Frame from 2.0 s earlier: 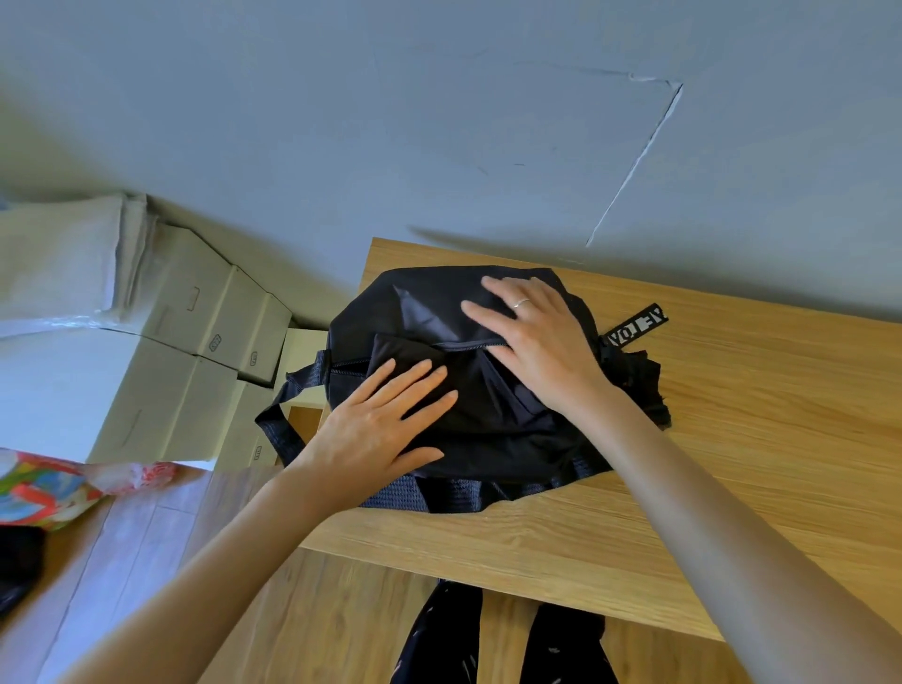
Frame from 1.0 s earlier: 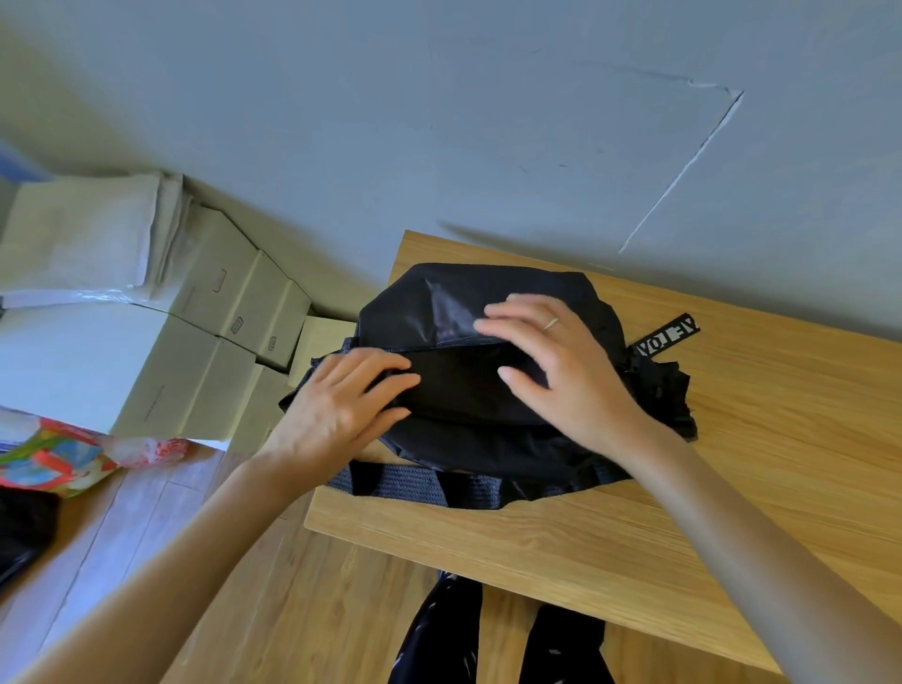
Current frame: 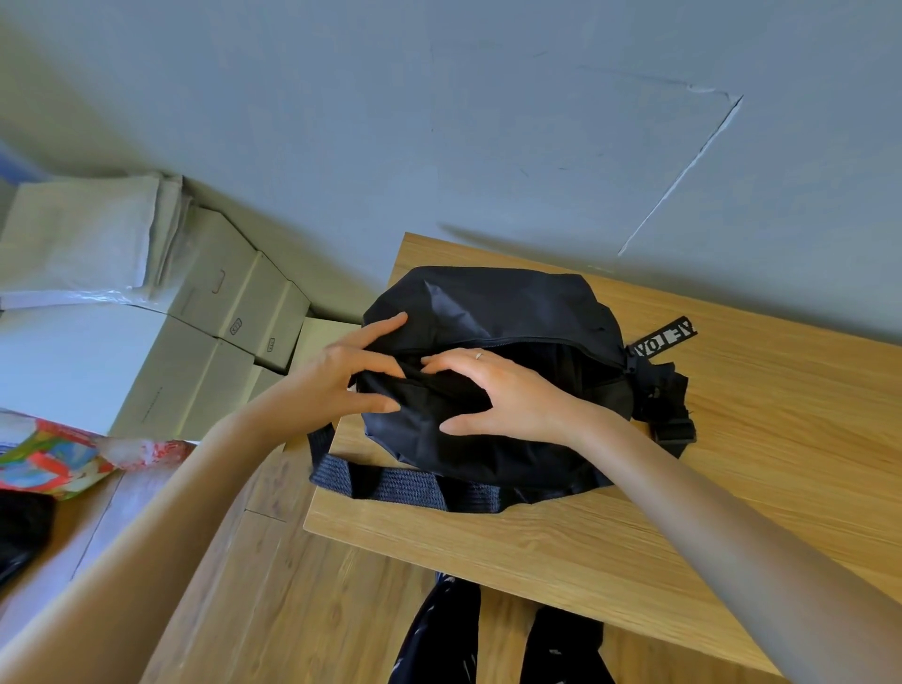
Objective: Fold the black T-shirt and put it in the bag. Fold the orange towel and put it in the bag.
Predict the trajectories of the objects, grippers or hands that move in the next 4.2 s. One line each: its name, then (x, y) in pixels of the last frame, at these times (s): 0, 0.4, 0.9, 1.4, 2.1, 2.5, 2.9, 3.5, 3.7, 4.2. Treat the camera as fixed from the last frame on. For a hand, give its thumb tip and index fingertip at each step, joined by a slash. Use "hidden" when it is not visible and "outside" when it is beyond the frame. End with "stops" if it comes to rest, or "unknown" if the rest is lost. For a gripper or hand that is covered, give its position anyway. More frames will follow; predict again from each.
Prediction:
black zippered bag: (493, 372) (491, 372) (475, 373) (468, 376) (445, 373) (376, 350) stops
left hand: (395, 403)/(409, 393) (402, 407)/(409, 390) (516, 436)/(539, 402) (556, 433)/(552, 410) (577, 401)/(583, 369) (735, 416)/(747, 380) outside outside outside outside
right hand: (439, 420)/(421, 363) (444, 432)/(429, 377) (590, 413)/(591, 377) (592, 437)/(610, 425) (621, 408)/(621, 375) (796, 439)/(796, 396) outside outside outside outside

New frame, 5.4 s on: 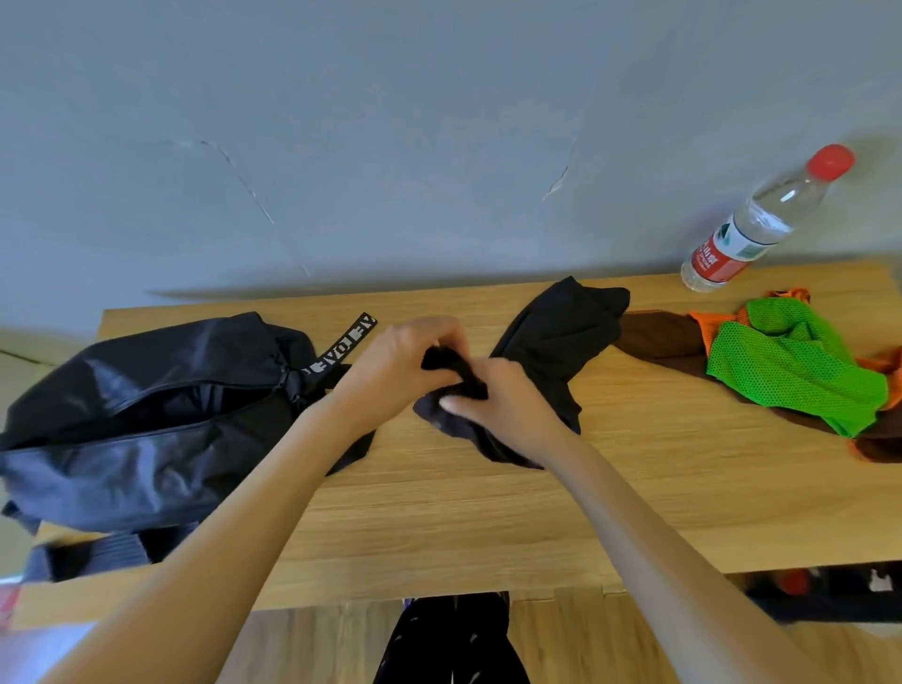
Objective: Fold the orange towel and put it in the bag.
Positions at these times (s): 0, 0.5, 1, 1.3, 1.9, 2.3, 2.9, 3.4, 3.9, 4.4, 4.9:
black T-shirt: (536, 367) (550, 369) (584, 376) (581, 376) (574, 377) (578, 363) (607, 137) outside outside (516, 251) (500, 367)
left hand: (461, 376)/(465, 357) (496, 416)/(497, 353) (493, 362)/(508, 352) (505, 353)/(505, 351) (499, 363)/(508, 361) (483, 296)/(484, 295) outside unknown
right hand: (437, 399)/(444, 397) (593, 319)/(584, 298) (687, 343)/(678, 318) (695, 347)/(697, 326) (695, 344)/(703, 344) (726, 304)/(732, 298) outside unknown

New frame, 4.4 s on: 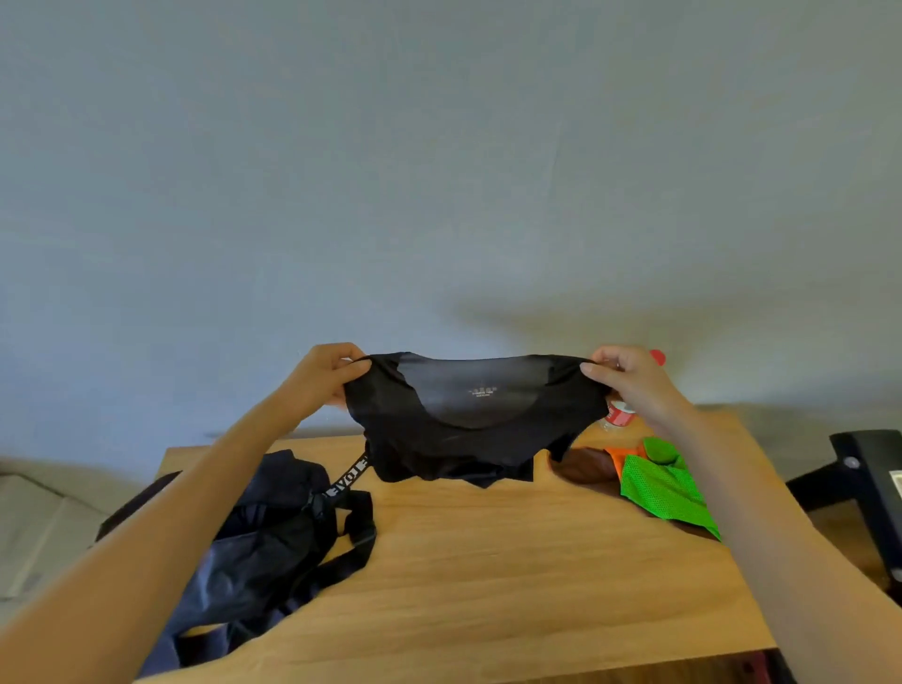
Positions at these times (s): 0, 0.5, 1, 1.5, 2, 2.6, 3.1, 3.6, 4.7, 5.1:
black T-shirt: (465, 420) (465, 486) (463, 490) (463, 494) (464, 489) (463, 485) (463, 484) (464, 481) (466, 489) (467, 494)
left hand: (366, 362)/(368, 378) (377, 467)/(380, 476) (383, 467)/(383, 455) (384, 546)/(381, 518) (376, 538)/(371, 532) (371, 536)/(362, 543) (368, 517)/(368, 521) (367, 518)/(359, 526) (354, 524)/(357, 531) (355, 539)/(355, 525)
right hand: (583, 367)/(589, 379) (553, 461)/(557, 472) (542, 463)/(547, 451) (528, 566)/(542, 532) (557, 533)/(553, 529) (573, 512)/(564, 510) (553, 526)/(560, 514) (583, 505)/(577, 506) (584, 510)/(583, 507) (585, 522)/(584, 515)

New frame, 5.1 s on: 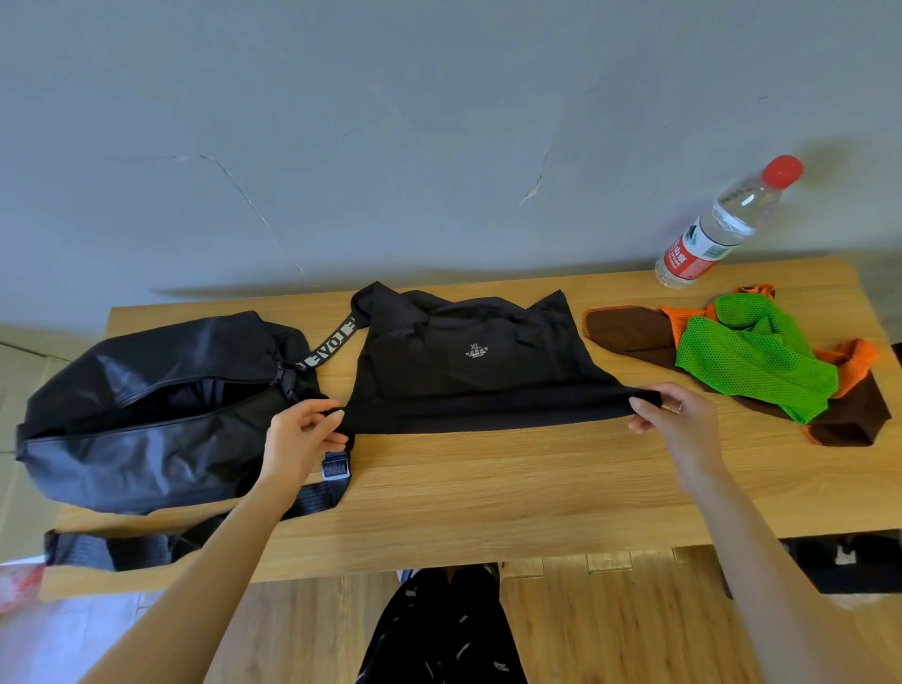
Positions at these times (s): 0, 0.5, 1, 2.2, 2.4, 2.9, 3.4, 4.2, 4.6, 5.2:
black T-shirt: (479, 367) (490, 351) (509, 291) (530, 259) (531, 346) (521, 472) (513, 439) (502, 421) (529, 402) (539, 399)
left hand: (337, 417)/(338, 401) (320, 376)/(336, 360) (276, 242)/(282, 216) (235, 207)/(242, 205) (268, 345)/(281, 344) (307, 536)/(319, 540) (353, 405)/(361, 404) (437, 435)/(433, 386) (476, 410)/(465, 365) (442, 404)/(437, 358)
right hand: (633, 403)/(632, 394) (682, 367)/(664, 355) (724, 254)/(727, 240) (814, 214)/(822, 200) (776, 323)/(778, 309) (728, 479)/(734, 483) (664, 395)/(667, 392) (563, 401)/(560, 360) (593, 392)/(590, 353) (595, 394)/(596, 354)

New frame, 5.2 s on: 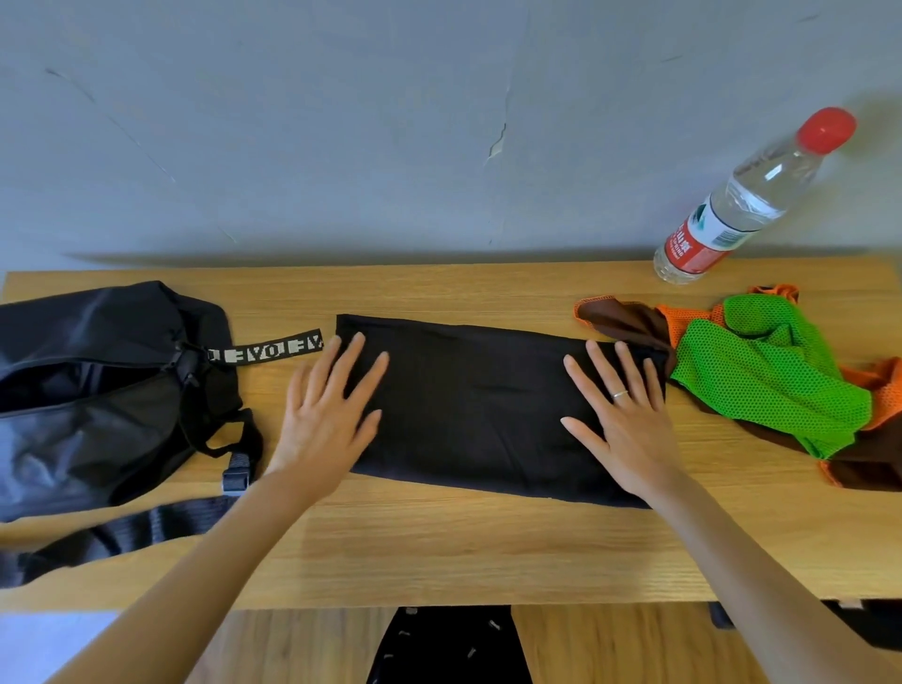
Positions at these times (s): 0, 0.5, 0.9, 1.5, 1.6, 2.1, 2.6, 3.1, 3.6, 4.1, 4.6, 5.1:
black T-shirt: (496, 410) (487, 408) (470, 424) (477, 430) (476, 427) (476, 424) (476, 418) (469, 359) (472, 427) (476, 449) (477, 451) (477, 438)
left hand: (376, 410)/(375, 353) (467, 428)/(442, 348) (429, 410)/(439, 338) (426, 419)/(455, 349) (428, 410)/(458, 343) (409, 269)/(392, 242) (407, 253)/(401, 248) (398, 222)/(389, 214) (389, 419)/(396, 410) (401, 542)/(410, 531) (418, 460)/(422, 415) (448, 478)/(445, 378)
right hand: (566, 409)/(572, 359) (540, 432)/(537, 376) (521, 431)/(513, 394) (508, 426)/(501, 398) (509, 406)/(502, 386) (517, 267)/(533, 257) (520, 256)/(519, 248) (546, 216)/(544, 200) (564, 398)/(551, 380) (559, 518)/(547, 517) (529, 448)/(516, 405) (496, 457)/(525, 375)

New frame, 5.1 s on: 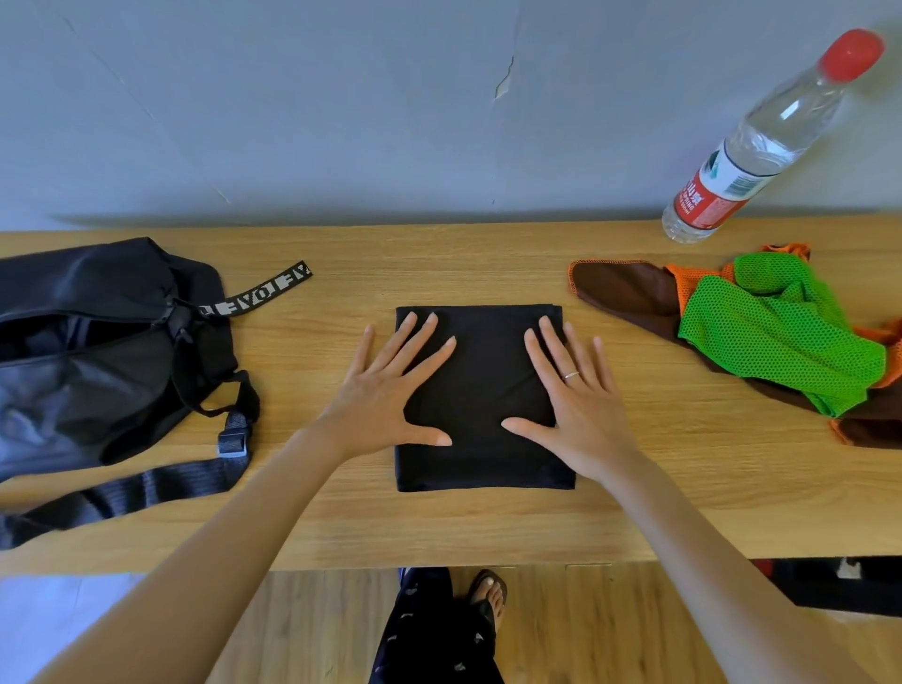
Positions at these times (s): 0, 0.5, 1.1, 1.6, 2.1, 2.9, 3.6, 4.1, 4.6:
black T-shirt: (482, 396) (482, 377) (486, 325) (490, 365) (487, 371) (489, 370) (500, 372) (450, 376) (94, 316)
left hand: (452, 436)/(448, 335) (418, 309)/(411, 275) (407, 266)/(410, 245) (405, 398)/(416, 392) (394, 385)/(418, 382) (425, 347)/(406, 301) (414, 351)/(396, 325) (369, 401)/(370, 346) outside
right hand: (501, 415)/(530, 332) (540, 303)/(552, 281) (564, 265)/(572, 254) (564, 386)/(558, 377) (589, 382)/(556, 377) (542, 346)/(568, 308) (574, 348)/(592, 306) (513, 388)/(503, 335) (186, 338)/(146, 257)

